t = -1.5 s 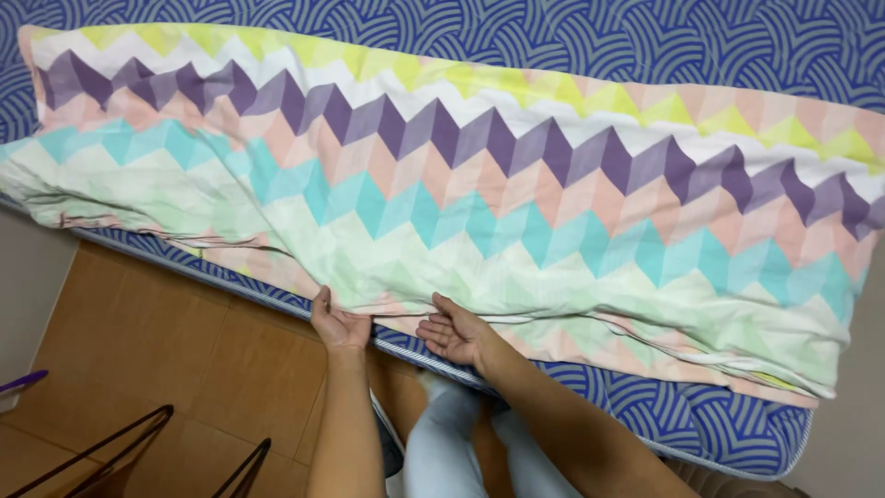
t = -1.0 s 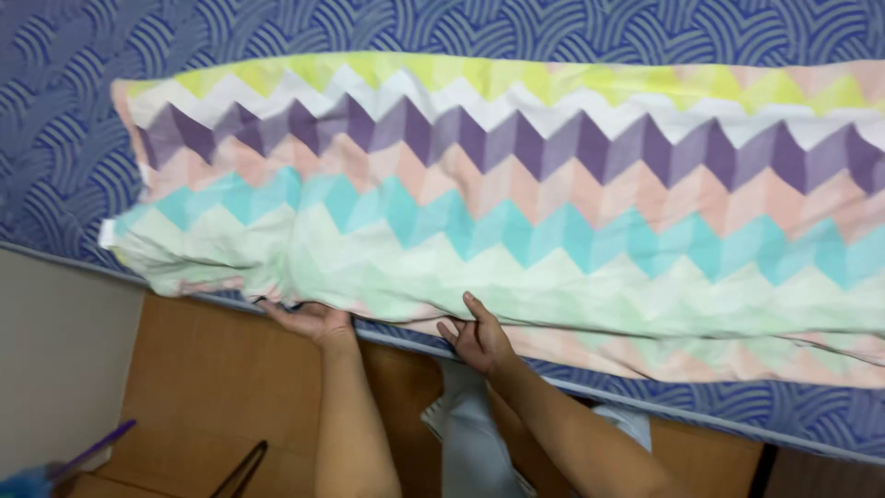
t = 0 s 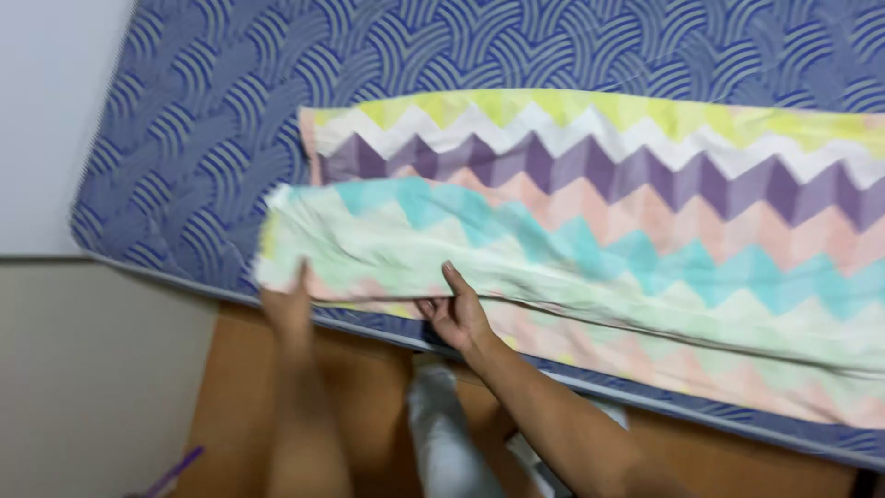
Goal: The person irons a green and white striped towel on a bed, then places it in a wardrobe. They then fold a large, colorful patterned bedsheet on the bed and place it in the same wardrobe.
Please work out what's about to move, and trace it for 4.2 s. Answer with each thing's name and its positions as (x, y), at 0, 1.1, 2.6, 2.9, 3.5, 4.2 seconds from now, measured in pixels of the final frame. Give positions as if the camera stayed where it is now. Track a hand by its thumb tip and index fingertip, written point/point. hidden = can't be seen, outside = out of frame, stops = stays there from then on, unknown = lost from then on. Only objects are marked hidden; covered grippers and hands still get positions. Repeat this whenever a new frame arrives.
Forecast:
pastel zigzag patterned bedsheet: (581, 235) (579, 242) (636, 270) (665, 255) (800, 266) outside
left hand: (308, 260)/(282, 245) (304, 340)/(324, 328) (489, 341)/(456, 341) (679, 308)/(683, 270) (777, 172)/(783, 139) outside
right hand: (446, 261)/(431, 260) (374, 347)/(367, 352) (786, 380)/(778, 389) (750, 370)/(738, 377) (823, 378)/(782, 364) outside/(884, 413)

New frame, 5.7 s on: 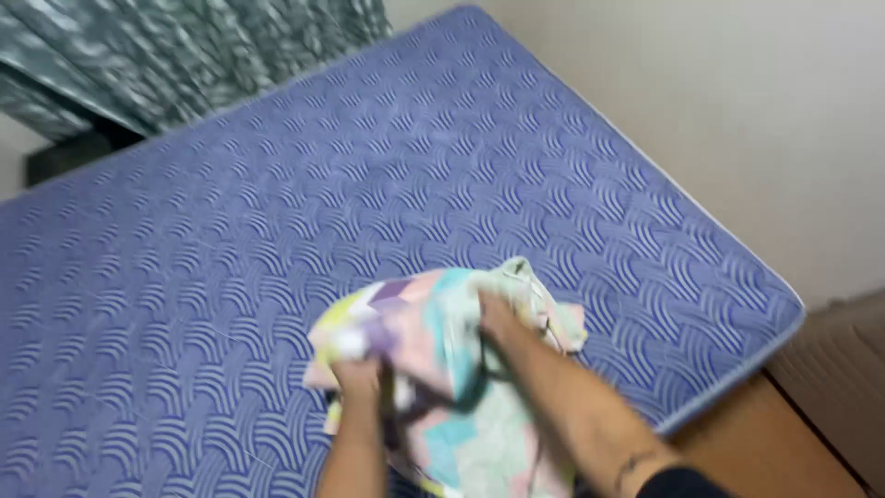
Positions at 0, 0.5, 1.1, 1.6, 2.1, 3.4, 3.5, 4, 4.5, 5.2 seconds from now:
pastel zigzag patterned bedsheet: (442, 367) outside (421, 278) (433, 314) (422, 304) (392, 205) (390, 201) (392, 202) (394, 226) (425, 279)
left hand: (323, 319)/(338, 299) outside (392, 470)/(390, 467) outside (360, 353)/(332, 361) (269, 182)/(264, 175) (261, 165)/(257, 157) (348, 235)/(330, 226) (335, 221)/(316, 215) (348, 346)/(324, 347)
right hand: (479, 286)/(471, 283) outside (578, 332)/(580, 333) (604, 373)/(622, 377) (462, 308)/(468, 281) (403, 145)/(410, 126) (403, 145)/(410, 126) (405, 144)/(412, 125) (416, 167)/(420, 146) (507, 249)/(525, 230)

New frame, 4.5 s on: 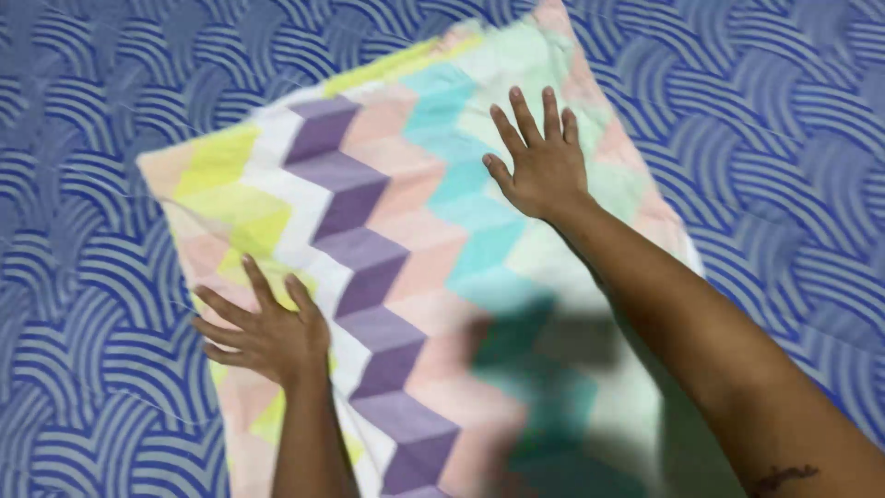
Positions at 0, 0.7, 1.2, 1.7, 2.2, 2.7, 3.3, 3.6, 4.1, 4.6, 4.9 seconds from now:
pastel zigzag patterned bedsheet: (429, 297) (509, 487) outside outside (460, 436) (473, 423) hidden outside outside outside outside
left hand: (294, 279)/(248, 259) outside outside outside (256, 477)/(266, 476) (251, 470)/outside unknown
right hand: (488, 157)/(501, 103) (721, 427)/(773, 381) outside outside (666, 372)/(670, 359) (675, 367)/(684, 350) unknown

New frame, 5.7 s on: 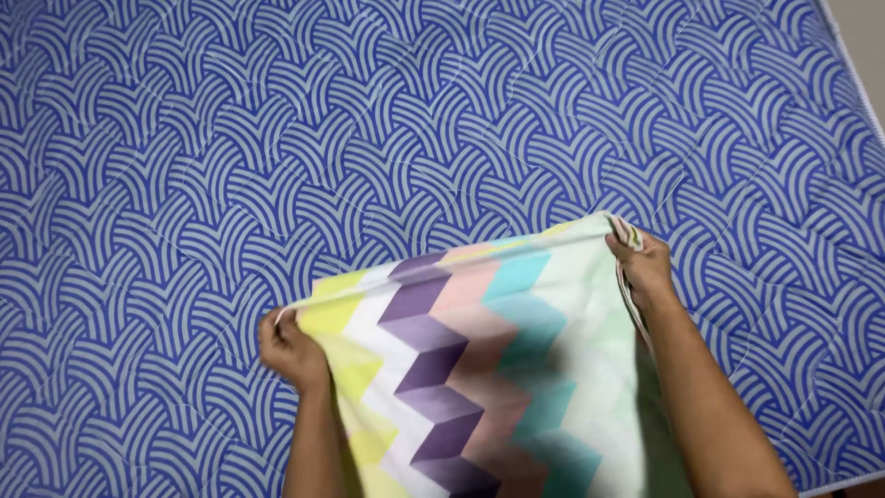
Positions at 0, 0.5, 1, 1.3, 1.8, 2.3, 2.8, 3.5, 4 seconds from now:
pastel zigzag patterned bedsheet: (477, 373) (480, 379) (483, 371) (479, 372) (485, 386) (489, 406) (568, 431) (606, 397) (596, 374)
left hand: (286, 313)/(293, 313) (320, 297)/(294, 289) (394, 356)/(362, 325) (358, 414)/(323, 412) outside (342, 431)/(316, 406) (524, 475)/(493, 411) outside/(678, 440) outside/(711, 489)
right hand: (605, 242)/(605, 231) (611, 248)/(640, 235) (575, 319)/(591, 279) (625, 355)/(667, 341) (671, 461)/(681, 450) outside/(487, 467) (590, 390)/(557, 370) (639, 293)/(649, 262) (618, 271)/(627, 240)

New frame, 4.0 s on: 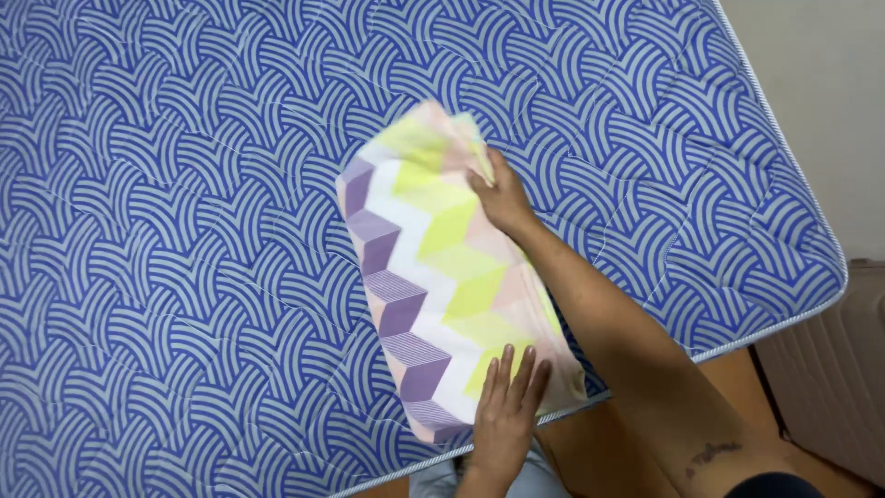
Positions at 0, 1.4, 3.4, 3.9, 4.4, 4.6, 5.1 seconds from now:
pastel zigzag patterned bedsheet: (449, 277) (457, 281) outside outside outside outside hidden
left hand: (530, 397)/(545, 362) (459, 262)/(443, 226) unknown
right hand: (469, 182)/(481, 156) (461, 240)/(473, 202) outside outside outside outside unknown

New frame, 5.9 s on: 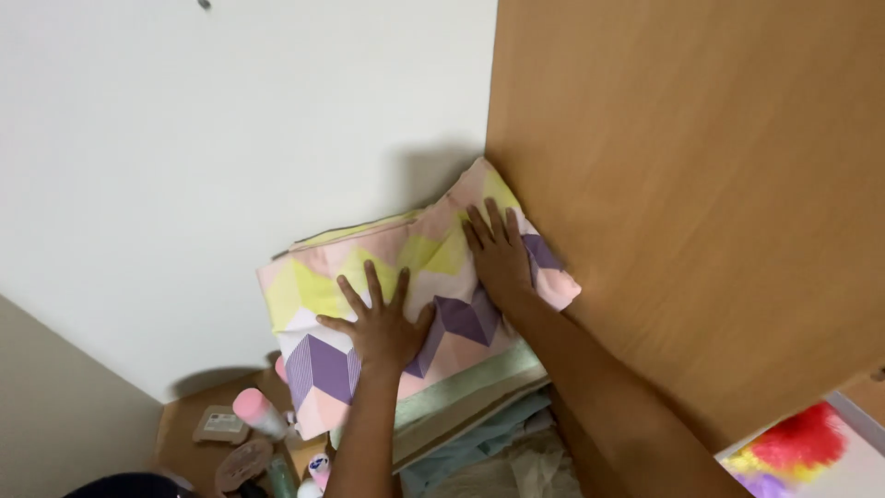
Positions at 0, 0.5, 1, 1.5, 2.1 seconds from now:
pastel zigzag patterned bedsheet: (415, 297) (415, 308) (435, 323) (484, 349) hidden
left hand: (436, 310)/(405, 273) (463, 332)/(429, 295) (489, 379)/(435, 334) outside unknown
right hand: (481, 249)/(469, 217) (479, 264)/(474, 239) (510, 339)/(497, 300) outside unknown

